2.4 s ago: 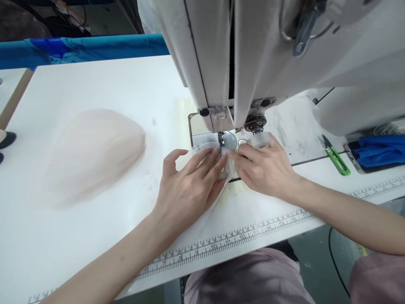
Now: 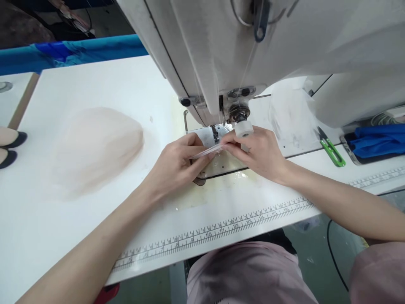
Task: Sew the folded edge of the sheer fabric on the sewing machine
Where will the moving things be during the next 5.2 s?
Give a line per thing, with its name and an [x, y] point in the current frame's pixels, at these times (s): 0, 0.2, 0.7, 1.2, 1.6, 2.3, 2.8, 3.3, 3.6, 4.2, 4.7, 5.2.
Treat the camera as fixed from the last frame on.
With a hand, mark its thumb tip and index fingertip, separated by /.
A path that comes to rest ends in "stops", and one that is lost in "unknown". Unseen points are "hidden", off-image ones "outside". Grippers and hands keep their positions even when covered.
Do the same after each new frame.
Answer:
sheer pale pink fabric piece: [212, 149] [214, 155] [215, 153] [215, 146] [215, 144] [213, 142] [213, 141] [213, 139] [210, 151] [208, 154] [216, 147] [217, 147]
left hand: [214, 154]/[211, 167] [215, 160]/[218, 163] [211, 172]/[224, 161] [210, 162]/[222, 152] [208, 159]/[223, 148] [208, 162]/[221, 152] [208, 159]/[219, 148] [210, 159]/[219, 147] [220, 171]/[211, 139] [196, 157]/[216, 145] [204, 158]/[220, 150] [206, 164]/[222, 151]
right hand: [223, 142]/[222, 144] [227, 149]/[225, 153] [234, 154]/[228, 162] [233, 144]/[228, 153] [234, 142]/[222, 145] [233, 145]/[226, 146] [235, 143]/[225, 142] [236, 141]/[227, 143] [235, 144]/[221, 143] [227, 159]/[217, 160] [238, 150]/[227, 148] [229, 146]/[225, 141]

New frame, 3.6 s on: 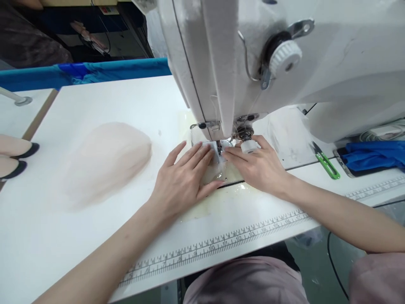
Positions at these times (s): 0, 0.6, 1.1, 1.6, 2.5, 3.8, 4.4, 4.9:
sheer pale pink fabric piece: [215, 163] [214, 166] [221, 160] [221, 159] [220, 157] stops
left hand: [225, 183]/[217, 152] [202, 169]/[221, 158] [209, 170]/[225, 163] [211, 176]/[226, 163] [211, 176]/[224, 160] [207, 170]/[219, 154] [210, 165]/[218, 148] [211, 163]/[215, 145]
right hand: [238, 157]/[225, 156] [231, 171]/[221, 172] [241, 162]/[230, 160] [232, 159]/[228, 154] [238, 160]/[225, 160] [241, 160]/[228, 163] [238, 159]/[225, 157] [243, 158]/[226, 156]

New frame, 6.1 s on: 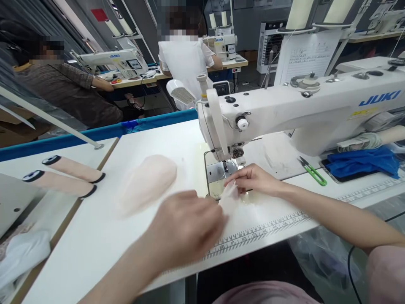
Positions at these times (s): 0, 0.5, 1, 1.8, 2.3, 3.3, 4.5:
sheer pale pink fabric piece: [229, 199] [227, 209] [133, 211] [147, 183] hidden hidden hidden
sheer pale pink fabric piece: hidden hidden hidden hidden hidden [291, 227] [228, 193]
left hand: [229, 219]/[211, 238] [219, 195]/[222, 190] [103, 174]/[114, 177] [137, 158]/[141, 156] unknown
right hand: [231, 185]/[224, 186] [230, 196]/[221, 195] [159, 198]/[139, 180] [168, 182]/[167, 159] [275, 177]/[264, 176] [276, 204]/[274, 204] [233, 184]/[230, 180]

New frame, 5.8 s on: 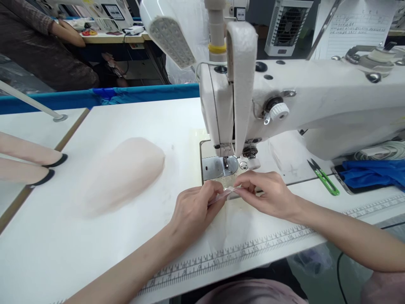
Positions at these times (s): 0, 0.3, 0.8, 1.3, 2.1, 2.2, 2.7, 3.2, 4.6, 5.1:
sheer pale pink fabric piece: [229, 207] [229, 206] [228, 208] [229, 214] [234, 194] [235, 193] [234, 190] [234, 187] [233, 188] [232, 178]
left hand: [223, 192]/[219, 197] [223, 192]/[220, 197] [222, 192]/[220, 196] [226, 197]/[234, 190] [228, 194]/[234, 186] [227, 197]/[236, 188] [227, 192]/[236, 177] [227, 189]/[232, 175] [223, 200]/[222, 201] [225, 182]/[231, 187]
right hand: [238, 190]/[234, 189] [239, 189]/[235, 190] [241, 193]/[230, 191] [240, 205]/[238, 211] [234, 174]/[231, 177] [235, 172]/[232, 176] [237, 177]/[237, 173] [238, 173]/[234, 166] [252, 191]/[253, 198] [245, 173]/[236, 175]

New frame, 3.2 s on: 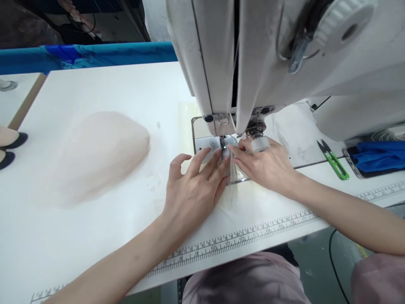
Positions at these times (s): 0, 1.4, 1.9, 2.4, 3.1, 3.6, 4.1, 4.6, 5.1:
sheer pale pink fabric piece: [232, 171] [231, 174] [230, 162] [227, 170] [226, 163] [227, 159] [225, 153] stops
left hand: [223, 174]/[230, 158] [218, 188]/[218, 187] [221, 166]/[228, 172] [226, 187]/[227, 187] [220, 182]/[232, 171] [218, 167]/[229, 157] [218, 160]/[224, 159] [222, 172]/[229, 165] [217, 173]/[229, 164]
right hand: [236, 156]/[232, 147] [253, 177]/[254, 185] [245, 156]/[235, 158] [245, 172]/[243, 182] [245, 163]/[239, 172] [241, 152]/[233, 156] [235, 152]/[231, 151] [241, 163]/[234, 168] [240, 163]/[233, 169]

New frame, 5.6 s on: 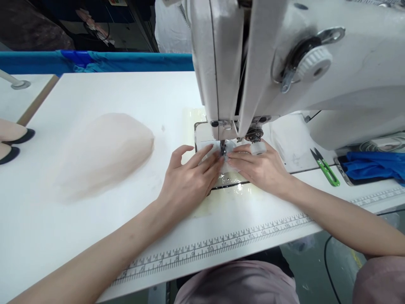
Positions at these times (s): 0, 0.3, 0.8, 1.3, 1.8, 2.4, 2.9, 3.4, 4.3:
sheer pale pink fabric piece: [225, 155] [224, 153] [224, 153] [224, 154] [224, 156] [224, 161] [228, 163] [226, 163] [222, 162]
left hand: [217, 168]/[228, 161] [218, 169]/[228, 163] [218, 165]/[228, 159] [218, 164]/[229, 158] [220, 167]/[223, 155] [219, 169]/[225, 162] [232, 187]/[229, 161] [234, 187]/[230, 160] [222, 181]/[227, 171]
right hand: [238, 160]/[230, 164] [239, 159]/[231, 163] [239, 159]/[228, 161] [239, 158]/[229, 159] [242, 158]/[230, 158] [241, 166]/[228, 165] [236, 160]/[232, 154] [234, 160]/[233, 159] [240, 174]/[231, 171]

